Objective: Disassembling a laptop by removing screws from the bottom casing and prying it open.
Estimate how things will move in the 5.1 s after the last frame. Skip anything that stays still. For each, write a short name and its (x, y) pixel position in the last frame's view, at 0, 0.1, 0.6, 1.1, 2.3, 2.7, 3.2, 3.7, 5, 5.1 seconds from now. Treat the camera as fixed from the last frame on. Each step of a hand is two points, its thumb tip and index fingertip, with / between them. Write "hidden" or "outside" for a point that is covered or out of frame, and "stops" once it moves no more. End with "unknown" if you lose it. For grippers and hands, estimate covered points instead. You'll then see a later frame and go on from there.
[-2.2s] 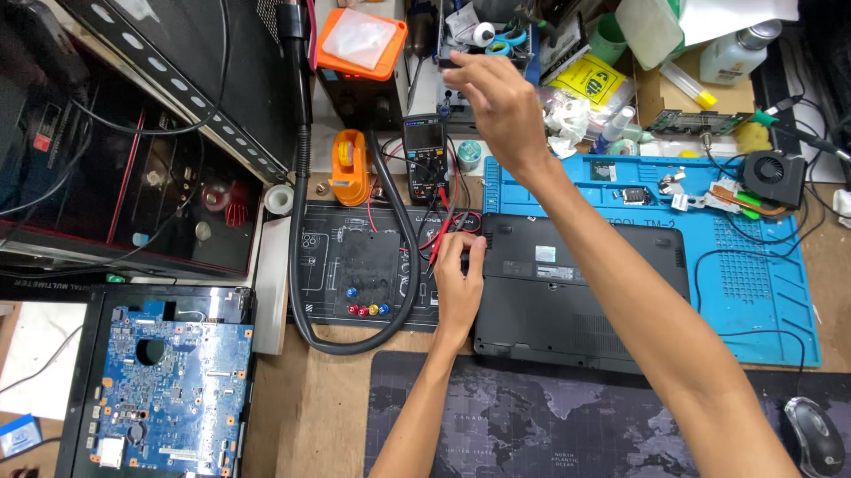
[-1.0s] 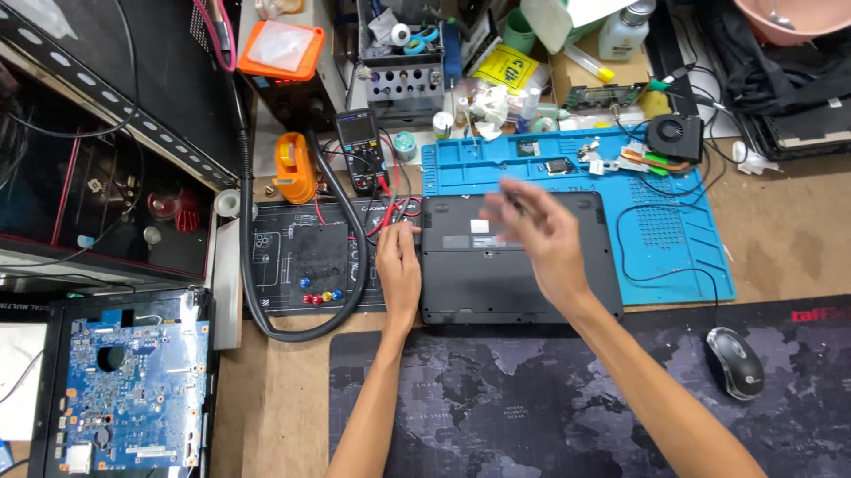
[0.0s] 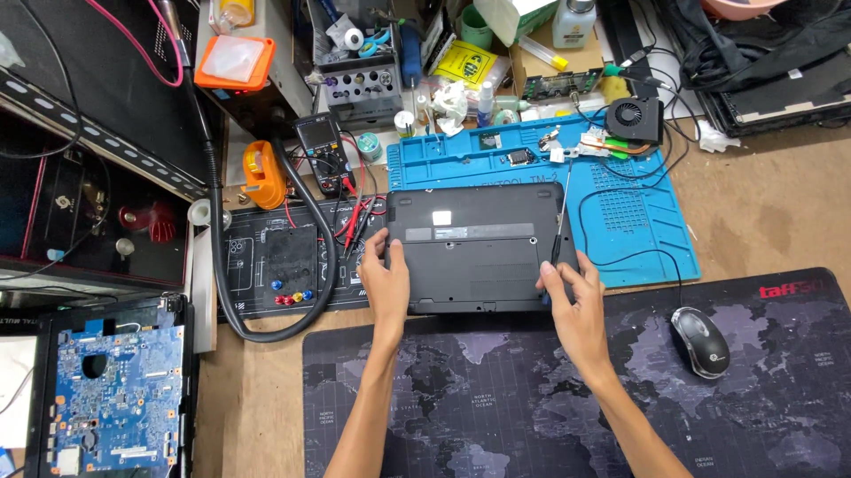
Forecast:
black laptop: (480, 248) (479, 251) (498, 262) (493, 265) stops
black screwdriver with blue cap: (557, 239) (555, 243) (557, 305) (532, 283) (356, 247) (351, 238) (358, 239) (346, 237) (354, 249) (373, 236)
left hand: (396, 244)/(388, 231) (392, 241)/(387, 228) (400, 216)/(416, 205) (380, 215)/(395, 197) (356, 270)/(363, 245) (357, 269)/(364, 245) (360, 268)/(365, 249) (366, 267)/(374, 252) (373, 265)/(375, 263) (369, 265)/(374, 264)
right hand: (542, 268)/(540, 296) (540, 278)/(538, 305) (536, 345)/(517, 361) (523, 293)/(502, 281) (364, 237)/(355, 214) (342, 240)/(347, 219) (351, 242)/(358, 225) (343, 237)/(338, 219) (363, 253)/(340, 259) (390, 244)/(360, 246)

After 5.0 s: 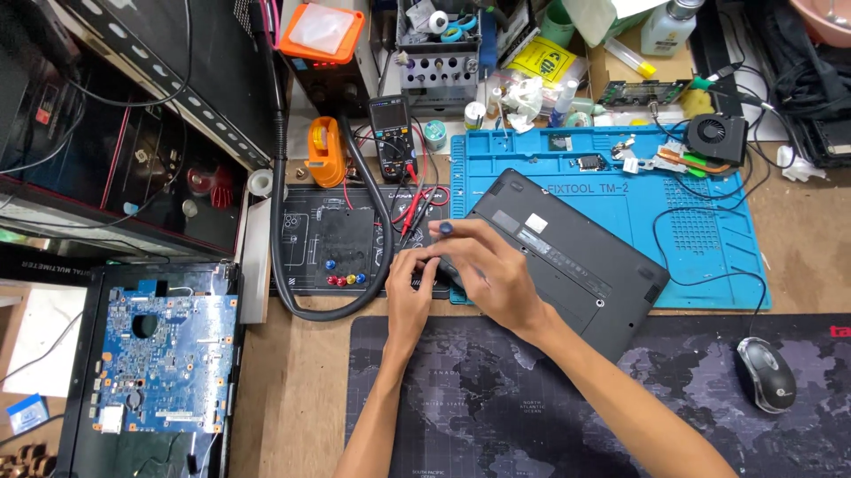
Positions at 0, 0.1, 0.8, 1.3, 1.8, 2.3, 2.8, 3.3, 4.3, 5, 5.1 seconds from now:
black screwdriver with blue cap: (441, 240) (464, 230) (569, 242) (565, 244) (567, 242) (568, 240) (568, 241) (567, 240) (588, 243) (666, 290) (669, 291)
left hand: (435, 258)/(437, 257) (431, 257)/(436, 257) (434, 257)/(431, 261) (464, 205)/(469, 202) (476, 149)/(482, 145) (465, 152)/(473, 140) (469, 159)/(481, 140) (471, 158)/(480, 137) (486, 247)/(480, 214) (590, 295)/(609, 287) (591, 292)/(612, 289)
right hand: (447, 246)/(428, 250) (477, 240)/(452, 239) (581, 265)/(588, 293) (577, 267)/(582, 295) (577, 265)/(583, 291) (582, 267)/(584, 287) (581, 267)/(584, 288) (581, 268)/(583, 288) (609, 252)/(610, 241) (679, 295)/(718, 281) (684, 296)/(721, 281)

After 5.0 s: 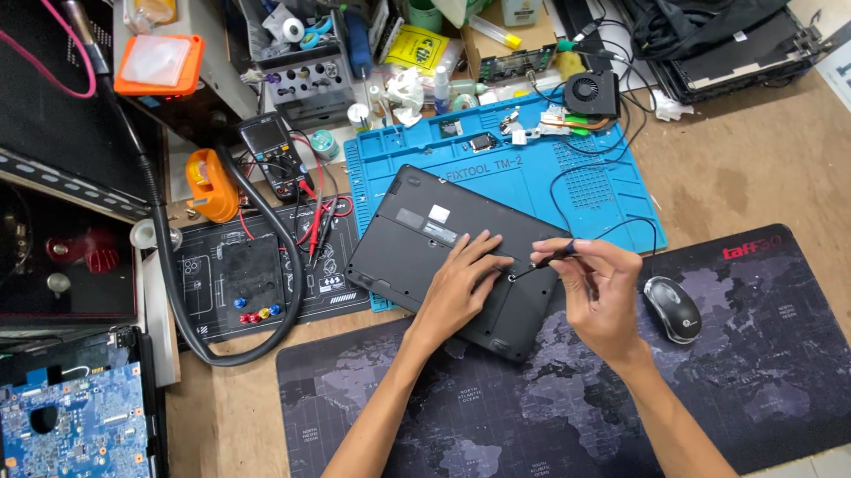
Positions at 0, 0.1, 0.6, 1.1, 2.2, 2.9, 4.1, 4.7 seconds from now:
black screwdriver with blue cap: (544, 260) (547, 260) (556, 264) (542, 260) (538, 259) (547, 258) (562, 260) (546, 252)
left hand: (497, 274)/(513, 262) (497, 271)/(515, 264) (503, 279)/(514, 273) (501, 281)/(511, 275) (505, 283)/(510, 275) (504, 280)/(505, 274) (500, 281)/(505, 271) (432, 218)/(427, 222)
right hand: (558, 261)/(583, 242) (562, 261)/(585, 242) (539, 262)/(583, 255) (538, 265)/(550, 258) (538, 266)/(558, 254) (554, 260)/(591, 242) (574, 259)/(619, 243) (573, 235)/(613, 224)

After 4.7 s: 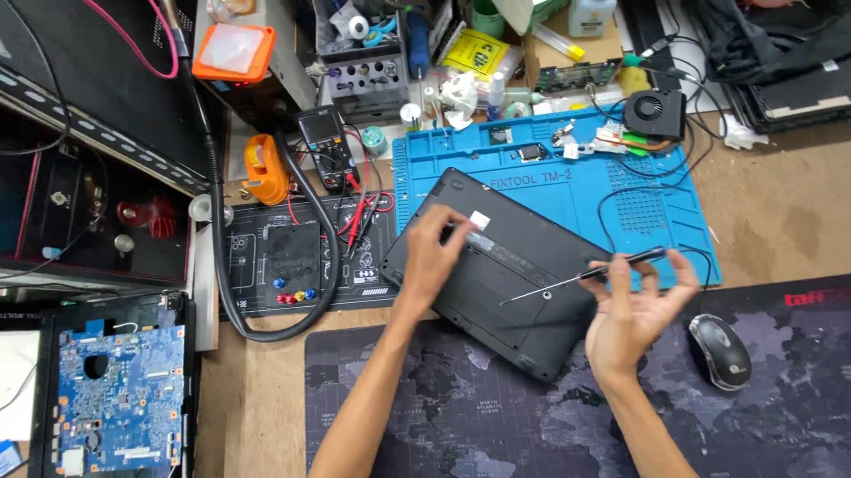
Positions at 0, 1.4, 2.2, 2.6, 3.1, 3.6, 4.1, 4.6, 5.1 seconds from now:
black screwdriver with blue cap: (589, 274) (581, 342) (572, 330) (580, 285) (446, 285) (436, 291) (422, 292) stops
left hand: (474, 224)/(468, 228) (424, 220)/(410, 205) (422, 209)/(416, 192) (420, 232)/(420, 209) (422, 295)/(425, 280) (436, 299)/(431, 295) (437, 301)/(432, 295) stops
right hand: (620, 260)/(666, 253) (610, 310)/(593, 299) (611, 300)/(591, 288) (624, 273)/(615, 257) (454, 283)/(467, 273) (430, 291)/(446, 289) (421, 298)/(422, 295) (421, 298)/(431, 287) (419, 304)/(430, 282)

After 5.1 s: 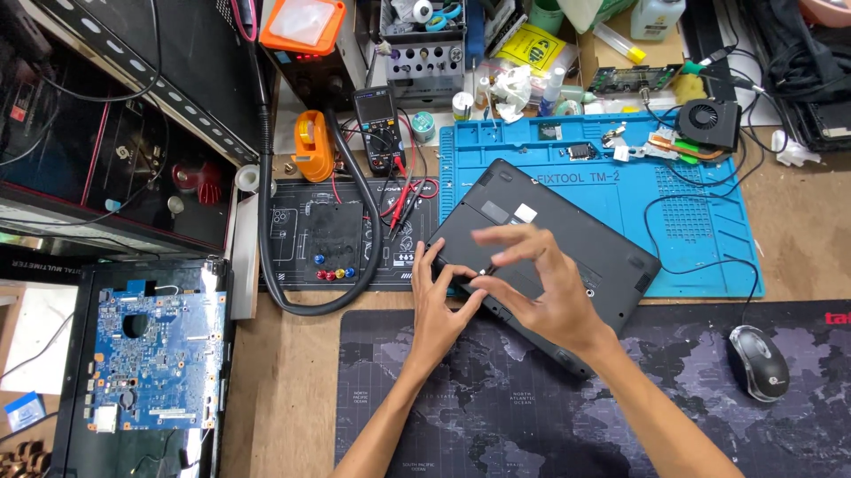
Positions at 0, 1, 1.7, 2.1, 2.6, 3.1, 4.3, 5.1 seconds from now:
black laptop: (543, 264) (543, 264) (543, 264) (543, 264) (543, 264) (543, 264) (534, 265) (524, 262)
black screwdriver with blue cap: (491, 268) (484, 269) (528, 255) (576, 265) (577, 238) (584, 243) (628, 297) (688, 264)
left hand: (486, 292)/(473, 279) (484, 290)/(474, 280) (478, 283)/(474, 281) (470, 277)/(470, 276) (459, 160)/(459, 160) (473, 128)/(466, 124) (474, 176)/(478, 192) (409, 250)/(421, 254)
right hand: (480, 283)/(498, 262) (475, 284)/(481, 259) (542, 254)/(528, 248) (573, 259)/(572, 241) (576, 269)/(567, 291) (584, 273)/(577, 300) (614, 330)/(592, 339) (672, 288)/(649, 302)

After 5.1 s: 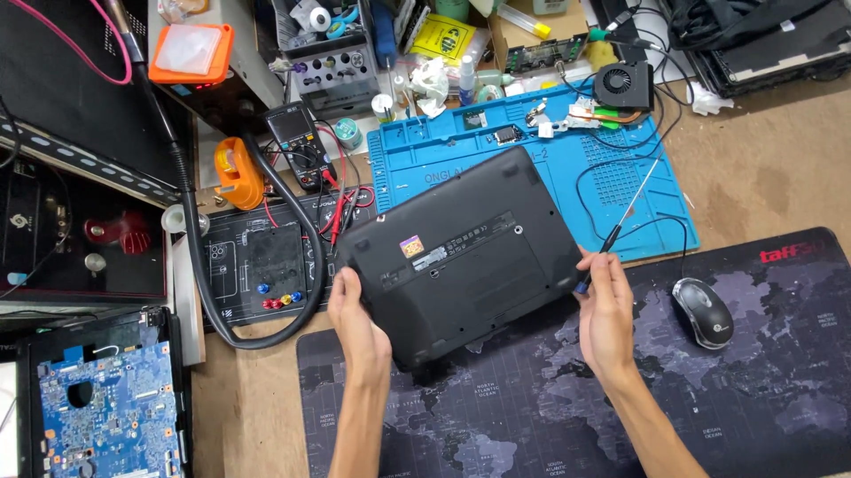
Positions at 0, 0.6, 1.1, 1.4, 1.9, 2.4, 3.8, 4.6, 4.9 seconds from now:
black laptop: (459, 258) (473, 229) stops
black screwdriver with blue cap: (614, 232) (559, 110) (523, 122) (556, 113) (572, 166) (517, 249) (430, 315) (426, 332) (426, 316)
left hand: (347, 265)/(361, 267) (411, 299)/(415, 299) (406, 297)/(410, 305) (408, 299)/(408, 312) (408, 273)/(419, 288) (422, 287)/(434, 280) (444, 316)/(438, 308) (451, 335)/(439, 304) (431, 324)/(435, 304)
right hand: (604, 258)/(586, 275) (550, 130)/(545, 146) (524, 143)/(523, 156) (554, 125)/(537, 140) (565, 171)/(565, 162) (520, 255)/(527, 233) (425, 330)/(434, 316) (416, 360)/(413, 351) (424, 341)/(428, 326)

